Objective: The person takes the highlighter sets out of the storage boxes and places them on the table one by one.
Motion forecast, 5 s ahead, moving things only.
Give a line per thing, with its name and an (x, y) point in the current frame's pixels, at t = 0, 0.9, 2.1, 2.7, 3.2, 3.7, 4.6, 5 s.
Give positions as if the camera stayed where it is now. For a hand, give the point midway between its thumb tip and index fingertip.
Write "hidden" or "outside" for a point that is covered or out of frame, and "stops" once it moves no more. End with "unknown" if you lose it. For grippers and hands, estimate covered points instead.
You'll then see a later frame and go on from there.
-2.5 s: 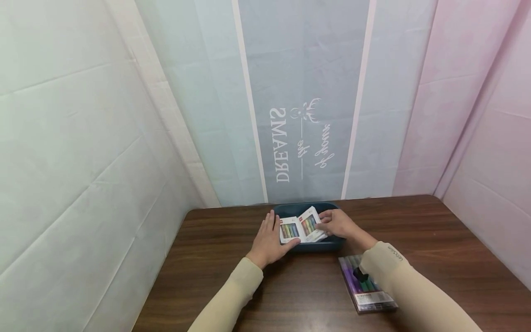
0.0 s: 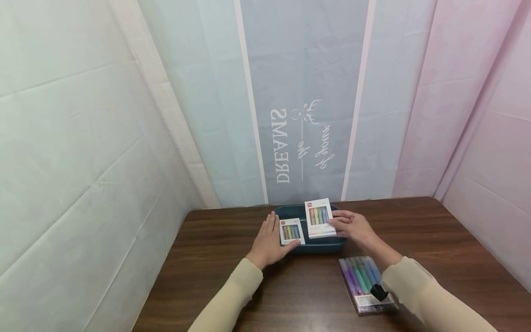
white box of highlighters: (320, 218) (324, 226) (327, 230) (331, 239) (333, 249) (335, 255) (335, 266) (333, 272)
right hand: (335, 219) (340, 227) (343, 230) (349, 240) (351, 250) (351, 256) (353, 266) (351, 273)

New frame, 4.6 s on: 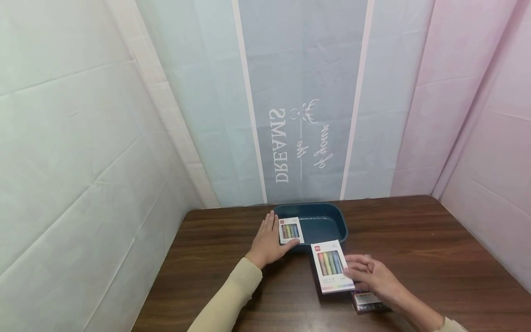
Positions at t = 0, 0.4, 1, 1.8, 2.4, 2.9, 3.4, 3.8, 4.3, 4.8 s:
white box of highlighters: (333, 267) (330, 272) (329, 278) (328, 279) (328, 281) (329, 281) (329, 281) (329, 280) (328, 279) (329, 284)
right hand: (351, 267) (349, 274) (346, 281) (345, 284) (344, 285) (344, 284) (345, 281) (344, 278) (345, 283) (346, 292)

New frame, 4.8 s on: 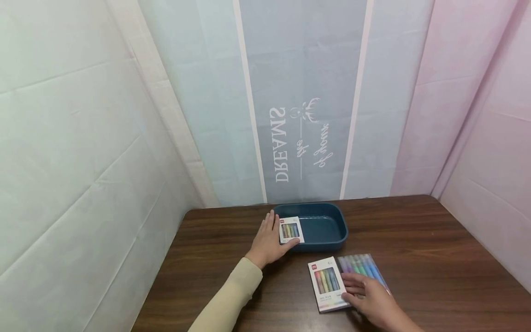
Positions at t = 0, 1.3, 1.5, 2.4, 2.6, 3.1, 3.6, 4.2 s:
right hand: (345, 290) (341, 291) (341, 288) (337, 284) (336, 279) (330, 265) (324, 250) (318, 240)

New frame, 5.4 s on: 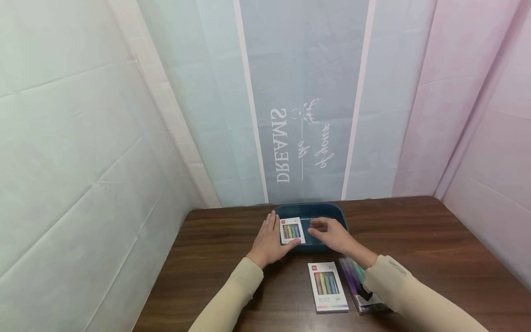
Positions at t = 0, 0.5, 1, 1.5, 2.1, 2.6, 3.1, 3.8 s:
right hand: (314, 228) (311, 227) (309, 228) (307, 229) (305, 231) stops

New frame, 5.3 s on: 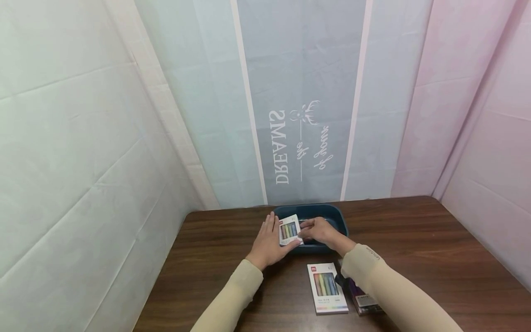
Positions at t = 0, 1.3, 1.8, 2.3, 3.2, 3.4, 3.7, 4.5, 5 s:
white box of highlighters: (290, 231) (291, 231) (293, 227) (296, 220) (310, 219) (312, 220) (313, 225) (315, 228) (317, 234)
right hand: (304, 232) (305, 232) (307, 228) (311, 221) (326, 221) (328, 222) (330, 226) (334, 231) (336, 236)

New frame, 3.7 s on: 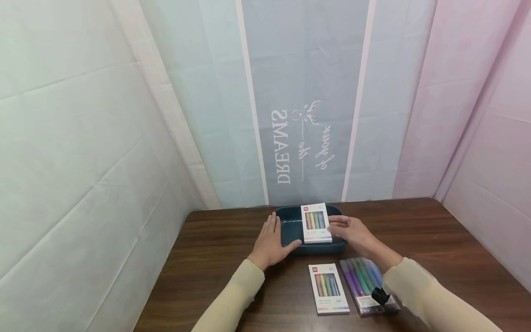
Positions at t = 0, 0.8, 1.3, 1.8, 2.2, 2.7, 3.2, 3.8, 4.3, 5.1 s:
white box of highlighters: (316, 223) (318, 227) (320, 232) (323, 239) (323, 245) (324, 253) (323, 262) (321, 270) (316, 273) (307, 277)
right hand: (333, 225) (336, 230) (338, 235) (341, 242) (342, 248) (343, 256) (341, 266) (340, 274) (335, 276) (325, 279)

